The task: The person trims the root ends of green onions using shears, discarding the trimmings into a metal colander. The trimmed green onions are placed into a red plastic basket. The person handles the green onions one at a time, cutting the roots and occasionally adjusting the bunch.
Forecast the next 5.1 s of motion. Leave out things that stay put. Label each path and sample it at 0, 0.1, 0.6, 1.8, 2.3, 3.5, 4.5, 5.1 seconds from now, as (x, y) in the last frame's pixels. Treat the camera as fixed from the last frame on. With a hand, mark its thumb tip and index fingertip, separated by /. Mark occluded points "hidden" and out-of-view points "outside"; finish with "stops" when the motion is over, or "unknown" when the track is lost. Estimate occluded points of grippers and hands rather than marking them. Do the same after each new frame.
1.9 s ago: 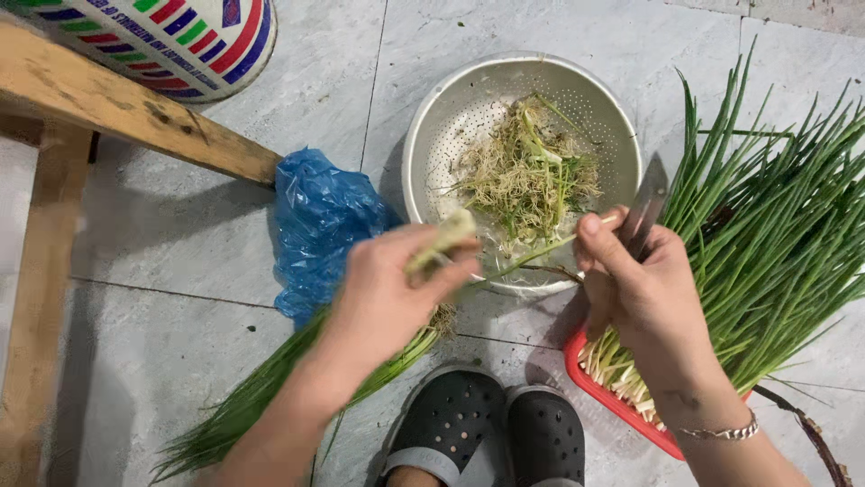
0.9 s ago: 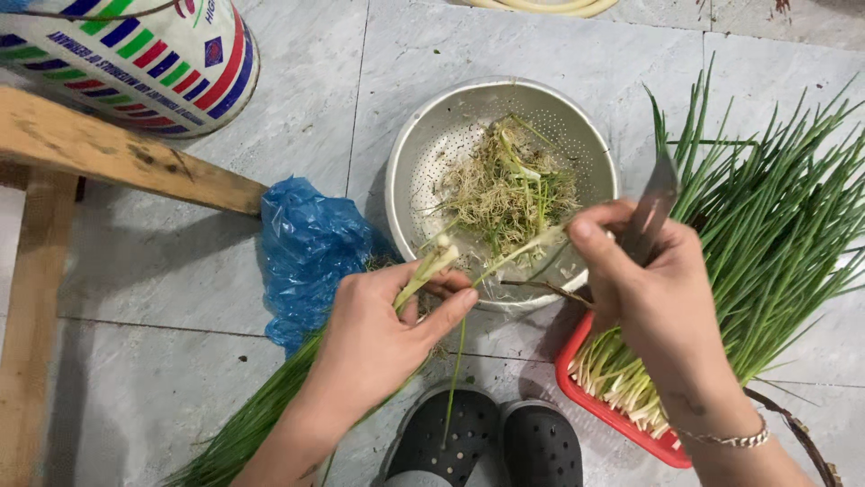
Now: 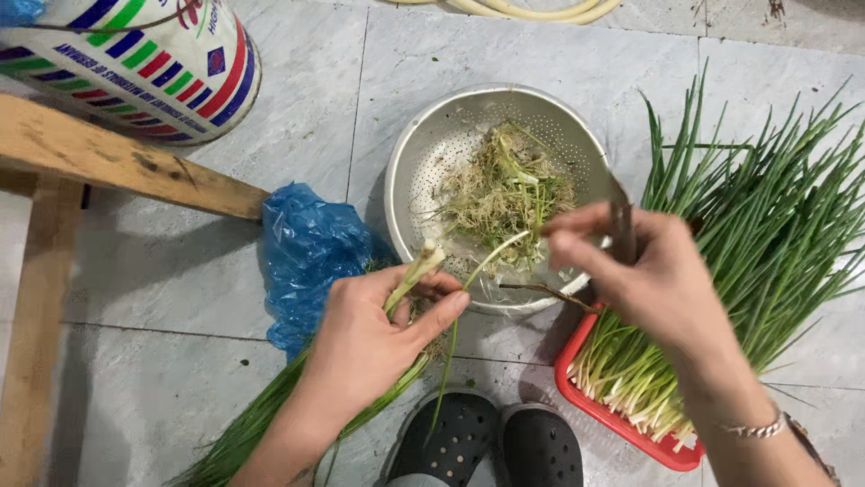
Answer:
small knife with wooden handle: (622, 233) (593, 246) (560, 297) (563, 304) (578, 309) (566, 261) (537, 275) (557, 264)
small bunch of trimmed green onions: (378, 318) (387, 322) (397, 339) (385, 351) (389, 353) (390, 335) (405, 342) (409, 352)
left hand: (461, 302)/(458, 299) (471, 307)/(466, 310) (474, 320)/(473, 319) (450, 342)/(446, 316) (461, 327)/(449, 328) (459, 315)/(439, 303) (471, 332)/(449, 313) (468, 339)/(449, 336)
right hand: (552, 244)/(545, 234) (526, 262)/(510, 243) (487, 332)/(483, 282) (500, 316)/(504, 307) (508, 330)/(505, 314) (508, 295)/(504, 270) (464, 316)/(472, 318) (488, 297)/(487, 300)

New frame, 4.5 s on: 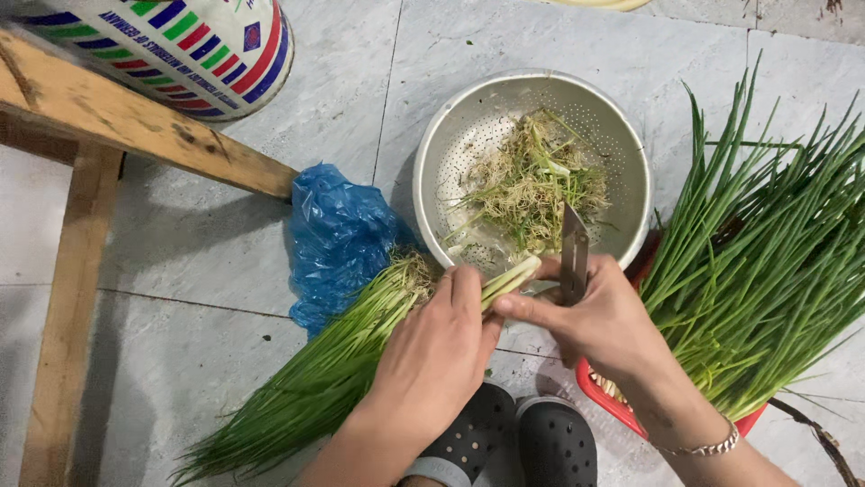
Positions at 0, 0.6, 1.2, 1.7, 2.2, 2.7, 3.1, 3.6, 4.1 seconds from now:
small knife with wooden handle: (573, 264) (595, 254) (588, 263) (615, 251) (608, 254) (618, 257) (619, 257) (712, 236) (598, 240)
small bunch of trimmed green onions: (432, 325) (437, 335) (437, 329) (435, 322) (438, 318) (432, 322) (432, 321) (416, 309) (425, 314)
left hand: (499, 319)/(477, 299) (496, 325)/(478, 321) (487, 326)/(472, 310) (490, 313)/(472, 295) (481, 314)/(470, 300) (479, 315)/(468, 297) (480, 315)/(469, 300) (467, 303)/(451, 289) (479, 305)/(458, 299)
right hand: (495, 301)/(502, 304) (521, 284)/(519, 287) (502, 298)/(514, 302) (555, 260)/(531, 285) (527, 290)/(532, 284) (534, 287)/(540, 279) (541, 283)/(543, 279) (607, 248)/(612, 250) (568, 259)/(585, 179)

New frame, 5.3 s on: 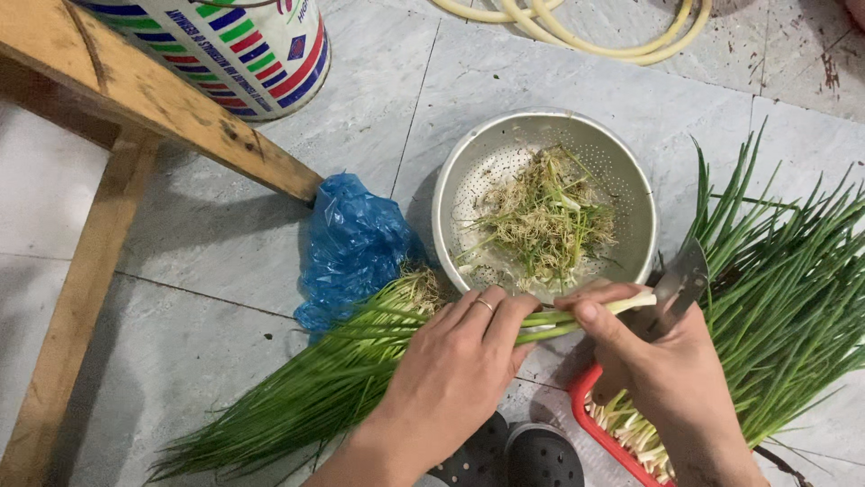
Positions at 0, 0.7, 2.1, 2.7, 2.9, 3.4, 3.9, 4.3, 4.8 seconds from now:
small knife with wooden handle: (674, 295) hidden hidden hidden (572, 324) (595, 297) (619, 269) (638, 246) (591, 299)
small bunch of trimmed green onions: (500, 325) (502, 331) (451, 337) (456, 352) (457, 351) (453, 350) (464, 360) (457, 355) (486, 355)
left hand: (531, 349)/(533, 309) (487, 298)/(512, 286) (458, 343)/(465, 384) (462, 359)/(463, 401) (464, 360)/(466, 398) (459, 360)/(465, 400) (469, 375)/(464, 405) (464, 371)/(440, 407) (479, 381)/(458, 402)
right hand: (578, 303)/(563, 309) (596, 398)/(598, 378) (579, 360)/(539, 286) (597, 341)/(560, 274) (590, 334)/(558, 269) (578, 337)/(546, 294) (591, 302)/(562, 247) (657, 266)/(622, 216) (521, 316)/(530, 331)

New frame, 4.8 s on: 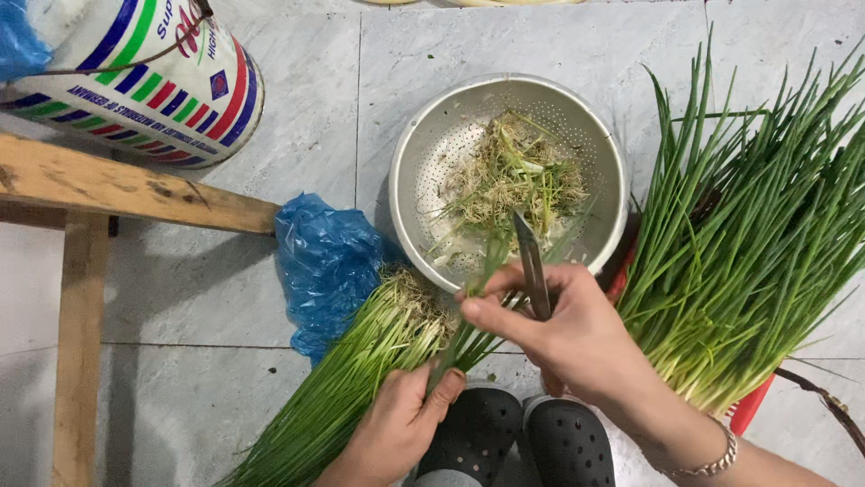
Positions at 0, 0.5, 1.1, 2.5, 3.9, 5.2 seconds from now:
small knife with wooden handle: (534, 275) (637, 198) (573, 197) (578, 241) (545, 284) (605, 210)
small bunch of trimmed green onions: (453, 352) (453, 362) (445, 362) (404, 369) (407, 410) (348, 312)
left hand: (459, 376)/(446, 400) (457, 379)/(449, 359) (447, 378)/(461, 375) (411, 383)/(421, 404) (414, 417)/(426, 425) (356, 310)/(381, 354)
right hand: (466, 310)/(482, 322) (567, 212)/(550, 233) (594, 216)/(540, 175) (588, 251)/(550, 213) (523, 258)/(489, 264) (582, 229)/(586, 177)

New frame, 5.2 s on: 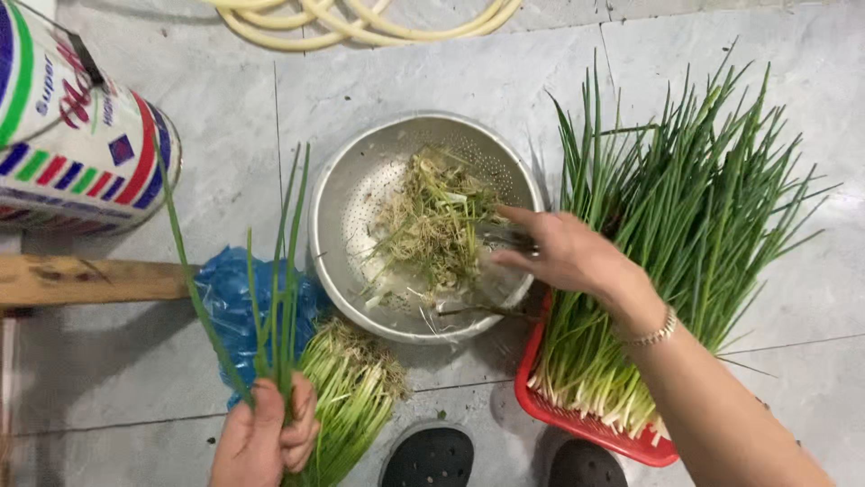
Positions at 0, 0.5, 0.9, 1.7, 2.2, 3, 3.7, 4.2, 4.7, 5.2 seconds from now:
small knife with wooden handle: (514, 241) (612, 296) (705, 428) (686, 417) (671, 394) (536, 334) (467, 303) (540, 268) (551, 281) (527, 337)
small bunch of trimmed green onions: (273, 372) (466, 209) (626, 311) (680, 335) hidden hidden hidden hidden hidden hidden
single thin green onion leaf: hidden hidden hidden hidden hidden (370, 260) (413, 302) (491, 264) (524, 257) (475, 341)
left hand: (269, 374)/(303, 417) (478, 185)/(520, 245) (741, 216)/(754, 260) (501, 130)/(488, 126) (361, 224)/(359, 220) (370, 271)/(370, 249) (376, 294)/(401, 290) (440, 326)/(457, 332) (444, 334)/(449, 324) (408, 269)/(403, 259)
right hand: (491, 262)/(495, 209) (578, 299)/(547, 298) (658, 414)/(627, 407) (661, 426)/(675, 384) (637, 417)/(667, 376) (518, 340)/(495, 318) (444, 305)/(435, 300) (506, 251)/(499, 258) (509, 269)/(507, 278) (474, 365)/(476, 373)

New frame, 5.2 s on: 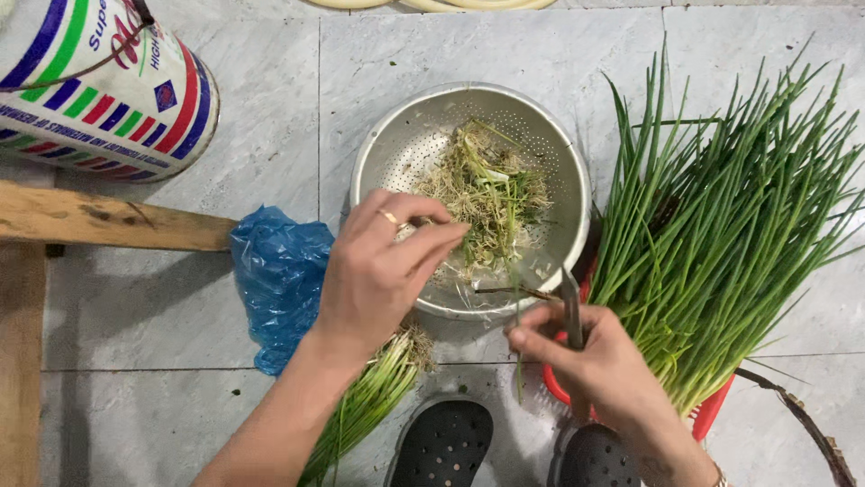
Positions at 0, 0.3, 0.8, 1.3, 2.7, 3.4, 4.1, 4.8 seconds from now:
small knife with wooden handle: (572, 318) (568, 344) (685, 377) (761, 359) (536, 419) (526, 401) (484, 349) (510, 335)
single thin green onion leaf: (516, 318) (513, 341) hidden hidden hidden hidden hidden hidden
small bunch of green onions with roots: hidden hidden hidden hidden (355, 406) (338, 405) (375, 366) (397, 375)
left hand: (462, 238)/(459, 227) (481, 241)/(494, 232) (438, 216)/(441, 177) (333, 299)/(327, 301) (410, 391)/(406, 367) (385, 353)/(391, 340) (434, 311)/(435, 318) (462, 324)/(447, 343)
right hand: (514, 342)/(515, 349) (509, 369)/(515, 375) (617, 371)/(613, 372) (712, 358)/(757, 311) (516, 447)/(511, 393) (531, 423)/(514, 389) (503, 362)/(459, 318) (528, 345)/(493, 322)

